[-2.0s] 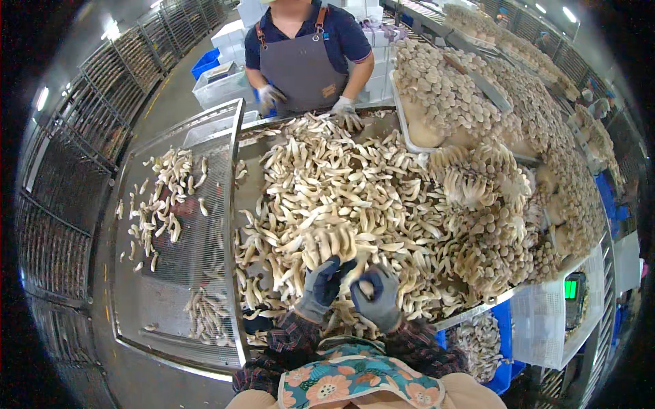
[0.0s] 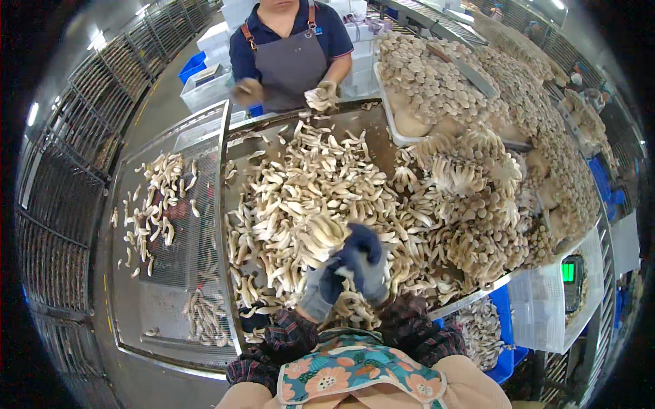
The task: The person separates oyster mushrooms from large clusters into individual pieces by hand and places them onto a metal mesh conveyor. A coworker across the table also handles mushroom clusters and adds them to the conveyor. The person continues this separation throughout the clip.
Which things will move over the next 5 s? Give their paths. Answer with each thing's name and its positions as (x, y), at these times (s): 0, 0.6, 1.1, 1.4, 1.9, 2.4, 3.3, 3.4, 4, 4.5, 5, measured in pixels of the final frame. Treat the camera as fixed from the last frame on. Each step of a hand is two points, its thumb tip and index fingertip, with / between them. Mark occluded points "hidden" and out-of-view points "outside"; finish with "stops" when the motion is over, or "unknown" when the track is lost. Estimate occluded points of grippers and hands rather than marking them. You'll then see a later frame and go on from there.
oyster mushroom cluster: (322, 237) (320, 246) (328, 247) (326, 251) (324, 250) (319, 246) (324, 257) (323, 250) (321, 253) (316, 257) (312, 254)
left hand: (339, 262)/(345, 253) (331, 273)/(321, 251) (318, 259)/(327, 252) (342, 270)/(342, 254) (342, 272)/(331, 250) (335, 269)/(320, 244) (343, 270)/(326, 247) (348, 272)/(321, 242) (333, 272)/(328, 256) (322, 273)/(327, 265) (320, 270)/(316, 255)
right hand: (348, 252)/(350, 234) (359, 246)/(364, 249) (350, 260)/(354, 241) (372, 251)/(377, 242) (352, 251)/(362, 228) (351, 282)/(358, 276) (348, 251)/(354, 247) (340, 258)/(342, 252) (339, 255)/(342, 242) (332, 258)/(336, 246) (357, 237)/(359, 242)

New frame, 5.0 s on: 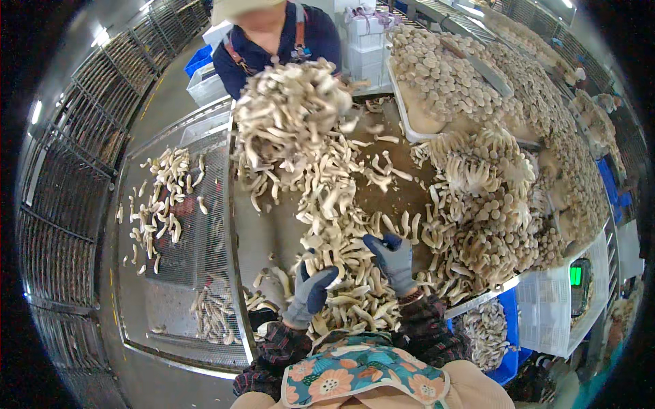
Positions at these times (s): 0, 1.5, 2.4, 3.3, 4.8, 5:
oyster mushroom cluster: (323, 255) (302, 258) (314, 248) hidden hidden hidden
pile of separated mushrooms: (330, 199) (330, 199) (330, 199) (330, 199) (321, 209) (320, 209)
left hand: (331, 271)/(327, 255) (310, 245)/(316, 248) (329, 251)/(326, 247) (330, 330)/(315, 294) (319, 253)/(322, 251) (326, 246)/(323, 239)
right hand: (369, 238)/(371, 243) (330, 273)/(336, 259) (351, 250)/(347, 240) (400, 241)/(420, 227) (337, 263)/(339, 254) (350, 243)/(350, 236)

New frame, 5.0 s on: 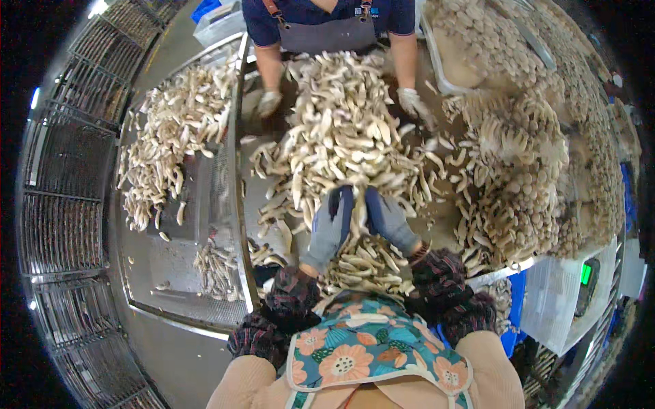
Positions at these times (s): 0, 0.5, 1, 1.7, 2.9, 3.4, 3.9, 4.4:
oyster mushroom cluster: hidden hidden hidden (476, 202) (391, 233) (408, 215) (347, 187) (335, 190)
left hand: (341, 198)/(338, 189) (355, 204)/(344, 188) (336, 260)/(330, 225) (468, 222)/(456, 181) (387, 244)/(383, 217) (380, 238)/(382, 213) (353, 208)/(344, 193) (343, 219)/(339, 204)
right hand: (370, 196)/(369, 188) (365, 196)/(360, 186) (345, 254)/(351, 226) (478, 226)/(484, 216) (393, 233)/(391, 220) (434, 211)/(427, 197) (388, 239)/(400, 222) (380, 214)/(392, 201)

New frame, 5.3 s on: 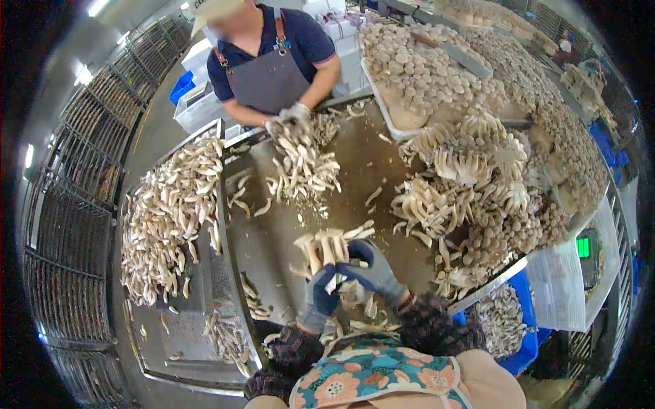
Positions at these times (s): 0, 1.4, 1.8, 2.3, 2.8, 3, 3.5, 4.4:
oyster mushroom cluster: (327, 251) (341, 258) (343, 263) (330, 260) hidden hidden hidden hidden
large oyster mushroom cluster: (422, 206) (422, 206) (422, 206) (422, 206) (422, 206) (422, 206) (401, 243) (418, 264)
left hand: (326, 268)/(332, 264) (327, 269)/(327, 261) (325, 262)/(331, 252) (327, 265)/(329, 260) (353, 266)/(333, 225) (416, 222)/(410, 180) (379, 230)/(381, 226) (341, 267)/(339, 253)
right hand: (339, 269)/(345, 248) (345, 268)/(349, 258) (337, 280)/(338, 261) (344, 277)/(345, 265) (384, 260)/(404, 232) (433, 237)/(456, 224) (402, 264)/(423, 247) (353, 265)/(358, 255)

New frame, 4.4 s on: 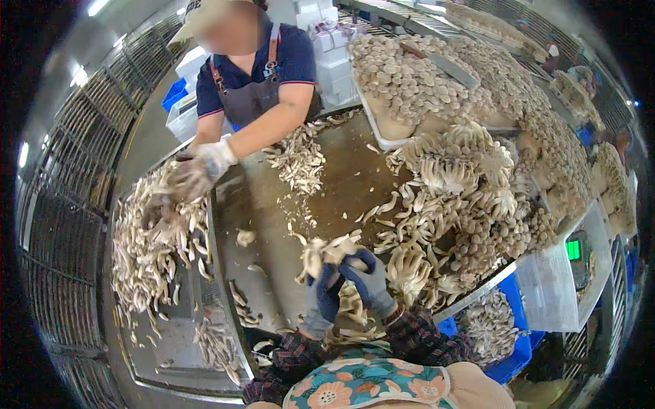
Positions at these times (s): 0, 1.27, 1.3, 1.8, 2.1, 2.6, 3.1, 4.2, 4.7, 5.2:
large oyster mushroom cluster: (407, 269) (407, 269) (407, 267) (361, 236) (382, 240) (369, 248) (362, 249) (330, 249) (308, 249) (283, 254)
left hand: (330, 270)/(328, 257) (368, 276)/(368, 274) (381, 274)/(384, 275) (359, 251)/(371, 240) (359, 249)/(387, 269) (354, 252)/(379, 248) (357, 262)/(371, 253) (332, 281)/(339, 266) (308, 260)/(320, 251) (289, 265)/(294, 257)
right hand: (342, 268)/(347, 258) (424, 272)/(431, 265) (424, 272)/(429, 267) (389, 229)/(399, 211) (368, 279)/(374, 264) (407, 303)/(433, 268) (416, 316)/(420, 294) (340, 270)/(349, 257) (341, 276)/(351, 263) (350, 266)/(355, 246)

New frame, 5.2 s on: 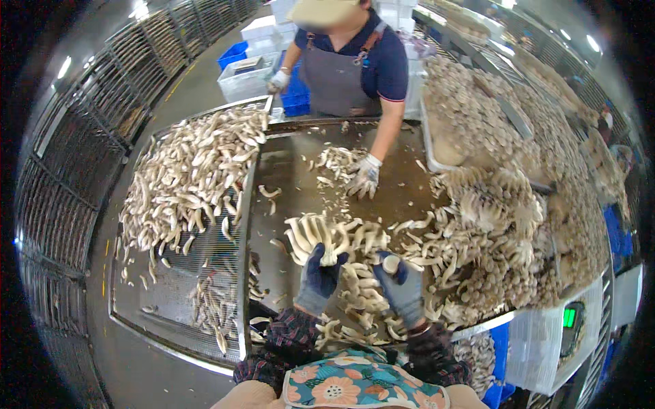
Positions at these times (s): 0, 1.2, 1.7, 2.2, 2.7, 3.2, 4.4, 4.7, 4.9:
large oyster mushroom cluster: (318, 238) (349, 234) (348, 242) (342, 240) (346, 244) (356, 260) (346, 266) (350, 267) (353, 277)
left hand: (319, 250)/(326, 244) (339, 247)/(361, 245) (336, 251)/(356, 248) (335, 255)/(352, 253) (327, 252)/(338, 242) (349, 270)/(347, 249) (352, 279)/(337, 266) (346, 274)/(338, 266) (352, 279)/(351, 276)
right hand: (379, 268)/(388, 251) (405, 306)/(411, 288) (390, 277)/(397, 264) (377, 271)/(383, 264) (367, 258)/(374, 255) (364, 267)/(364, 268) (367, 268)/(371, 268) (371, 275)/(372, 271) (362, 278)/(366, 270)

